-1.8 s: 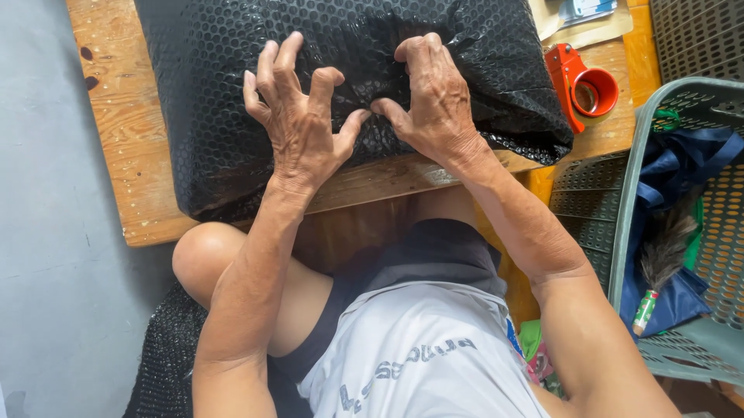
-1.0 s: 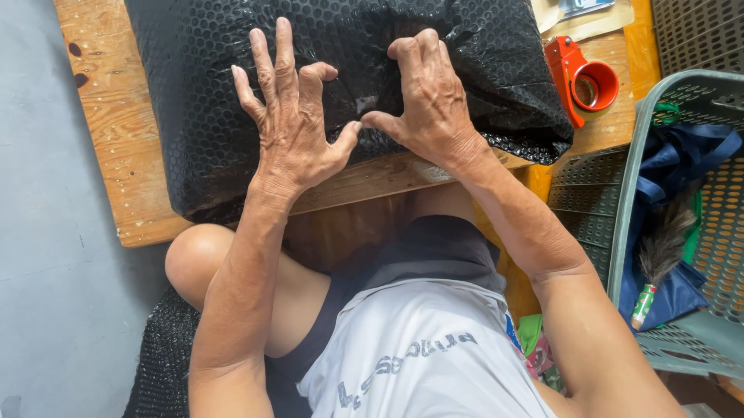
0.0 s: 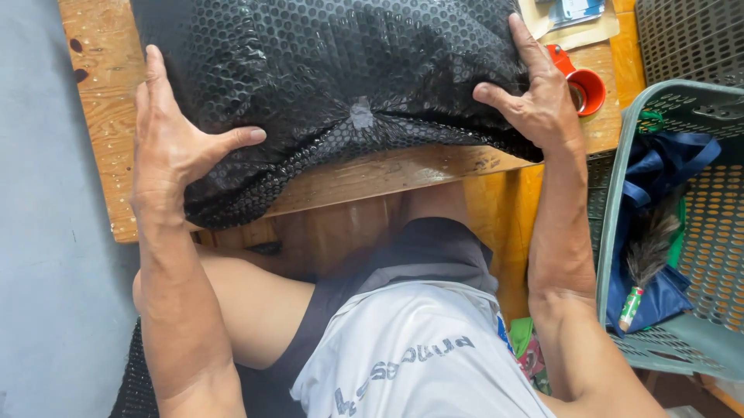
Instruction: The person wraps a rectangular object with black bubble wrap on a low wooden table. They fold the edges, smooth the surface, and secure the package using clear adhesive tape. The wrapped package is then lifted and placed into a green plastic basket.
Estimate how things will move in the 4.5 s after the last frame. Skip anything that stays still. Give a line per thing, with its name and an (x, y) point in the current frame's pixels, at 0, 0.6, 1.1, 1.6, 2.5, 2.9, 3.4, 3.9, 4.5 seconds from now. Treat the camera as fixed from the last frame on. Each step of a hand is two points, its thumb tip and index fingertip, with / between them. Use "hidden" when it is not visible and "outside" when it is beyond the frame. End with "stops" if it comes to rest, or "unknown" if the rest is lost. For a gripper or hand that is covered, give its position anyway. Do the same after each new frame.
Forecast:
black bubble-wrapped package: (331, 70) (296, 72) (300, 72) (293, 63) (299, 57) (309, 57) (316, 62) (312, 54) (325, 53)
left hand: (262, 134)/(143, 46) (287, 113)/(310, 64) (455, 140)/(448, 144) (452, 142)/(444, 140) (453, 134)/(449, 138) (448, 124)/(444, 134) (459, 112)/(475, 114) (484, 118)/(478, 121) (488, 146)/(482, 149)
right hand: (474, 91)/(513, 17) (516, 109)/(498, 70) (466, 174)/(463, 126) (441, 146)/(454, 130) (437, 132)/(453, 151) (490, 161)/(517, 124) (492, 141)/(494, 135) (484, 142)/(496, 140) (483, 164)/(488, 156)

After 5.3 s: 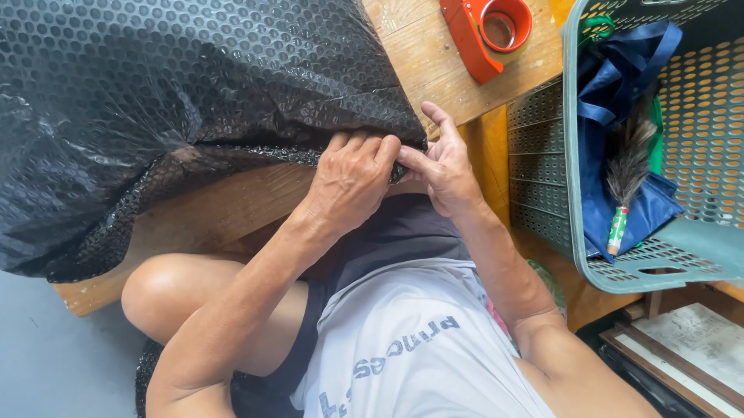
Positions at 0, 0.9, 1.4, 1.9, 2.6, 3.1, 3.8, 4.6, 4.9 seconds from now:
black bubble-wrapped package: (174, 99) (176, 100) (176, 101) (172, 99) (181, 100) (175, 91) (191, 81) (212, 82) (199, 84)
left hand: (385, 173)/(389, 156) (390, 225)/(372, 166) (380, 216)/(367, 163) (366, 216)/(361, 164) (363, 169)/(357, 168) (383, 122)/(366, 131) (380, 141)/(381, 139) (389, 130)/(393, 130) (384, 122)/(390, 114)
right hand: (399, 151)/(423, 108) (374, 176)/(405, 133) (375, 183)/(409, 135) (376, 182)/(408, 135) (403, 159)/(406, 145) (410, 142)/(414, 137) (401, 127)/(403, 131) (491, 119)/(487, 124) (500, 124)/(497, 126)

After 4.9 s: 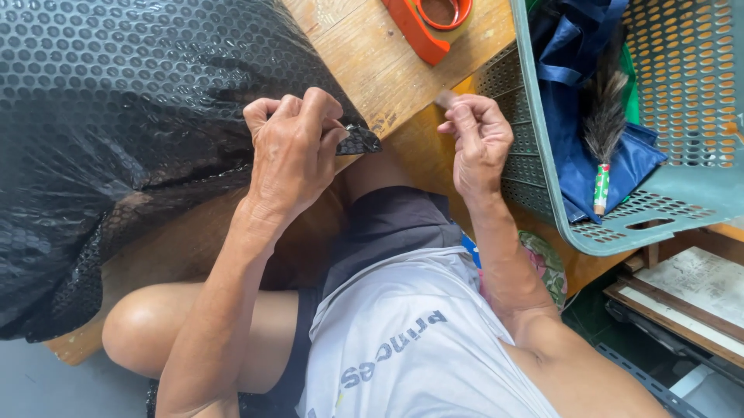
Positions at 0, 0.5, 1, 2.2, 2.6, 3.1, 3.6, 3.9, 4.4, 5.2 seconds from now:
black bubble-wrapped package: (128, 128) (122, 139) (118, 141) (115, 130) (118, 127) (115, 126) (114, 127) (115, 125) (116, 125) (109, 125)
piece of clear tape: (445, 100) (356, 141) (350, 136) (350, 122) (347, 116) hidden hidden hidden hidden hidden
left hand: (334, 127)/(337, 120) (322, 127)/(328, 113) (323, 126)/(327, 113) (335, 135)/(328, 109) (334, 121)/(321, 98) (331, 98)/(310, 97) (328, 88)/(304, 95) (318, 90)/(307, 102) (317, 93)/(306, 102) (270, 110)/(248, 102)
right hand: (457, 107)/(455, 109) (366, 136)/(377, 134) (361, 133)/(371, 127) (354, 133)/(365, 97) (347, 124)/(356, 104) (343, 103)/(343, 121) (333, 111)/(333, 136) (346, 109)/(333, 135) (353, 132)/(333, 130) (340, 114)/(338, 114)

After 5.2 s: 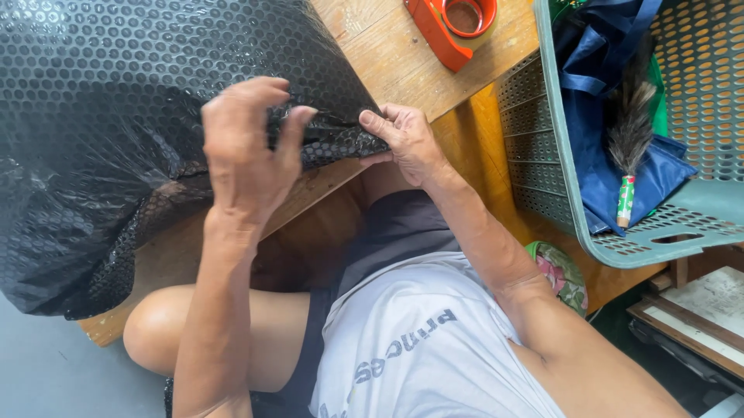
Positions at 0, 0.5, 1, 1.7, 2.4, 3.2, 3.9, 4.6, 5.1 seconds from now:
black bubble-wrapped package: (151, 116) (133, 109) (109, 136) (171, 184) (182, 192) stops
left hand: (299, 104)/(280, 96) outside (83, 204)/(44, 224) (234, 257)/(193, 250) (248, 248)/(219, 255) (252, 221)/(236, 234) (250, 248)/(243, 256) (258, 249)/(249, 255) (247, 247)/(239, 257)
right hand: (363, 114)/(361, 115) (354, 42)/(363, 18) (273, 70)/(281, 21) (279, 247)/(271, 209) (268, 271)/(278, 272) (265, 272)/(268, 273) (301, 293)/(267, 240) (293, 298)/(277, 246) (306, 281)/(282, 233)

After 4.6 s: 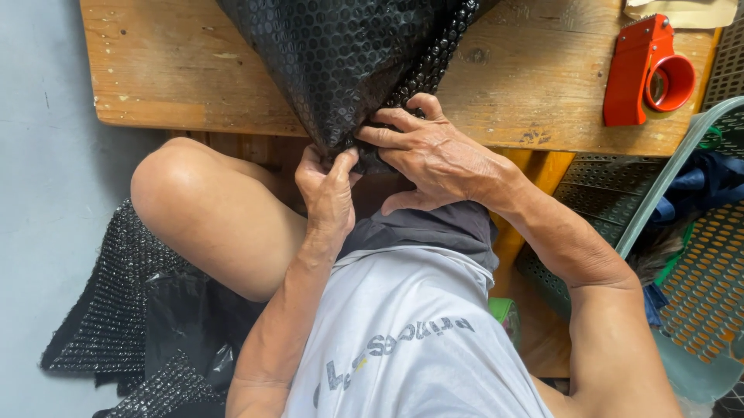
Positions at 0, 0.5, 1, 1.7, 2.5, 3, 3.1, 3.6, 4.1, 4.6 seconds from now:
black bubble-wrapped package: (346, 44) (345, 40) (346, 33) (346, 37) (354, 28) (350, 23) (352, 20) (350, 19) (355, 20) (354, 7)
left hand: (358, 149)/(342, 149) (359, 140)/(332, 143) (349, 139)/(319, 142) (377, 173)/(346, 168) (351, 167)/(343, 155) (342, 157)/(335, 159) (338, 157)/(332, 157) (335, 158)/(326, 158) (330, 150)/(322, 151) (327, 140)/(321, 145)
right hand: (376, 217)/(392, 161) (382, 210)/(395, 152) (395, 173)/(375, 143) (369, 146)/(372, 151) (338, 151)/(350, 155) (325, 149)/(342, 151) (330, 143)/(343, 147) (324, 139)/(342, 151) (367, 151)/(373, 146) (342, 175)/(339, 159)

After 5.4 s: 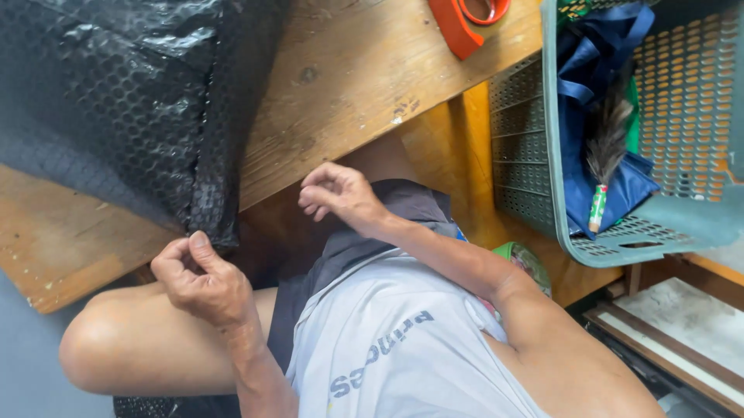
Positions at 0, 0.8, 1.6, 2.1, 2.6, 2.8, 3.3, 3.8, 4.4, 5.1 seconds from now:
black bubble-wrapped package: (134, 87) (159, 85) (135, 153) (138, 161) (138, 161) (140, 158) (137, 157) (148, 153) (144, 156) (140, 157)
piece of clear tape: hidden (500, 80) (277, 223) (237, 239) (224, 243) (224, 238) (215, 240) (202, 256) (206, 237) (203, 238)
left hand: (192, 233)/(191, 243) (190, 238)/(166, 259) (211, 239)/(175, 254) (212, 245)/(200, 253) (212, 244)/(209, 242) (205, 242)/(210, 243) (195, 241)/(206, 243) (180, 260)/(193, 258) (194, 254)/(194, 247) (158, 261)/(190, 240)
right hand: (305, 191)/(306, 183) (502, 84)/(505, 89) (294, 216)/(295, 187) (252, 230)/(251, 199) (234, 242)/(233, 207) (239, 243)/(243, 204) (251, 224)/(260, 195) (221, 232)/(238, 213) (220, 240)/(232, 221) (216, 242)/(227, 221)

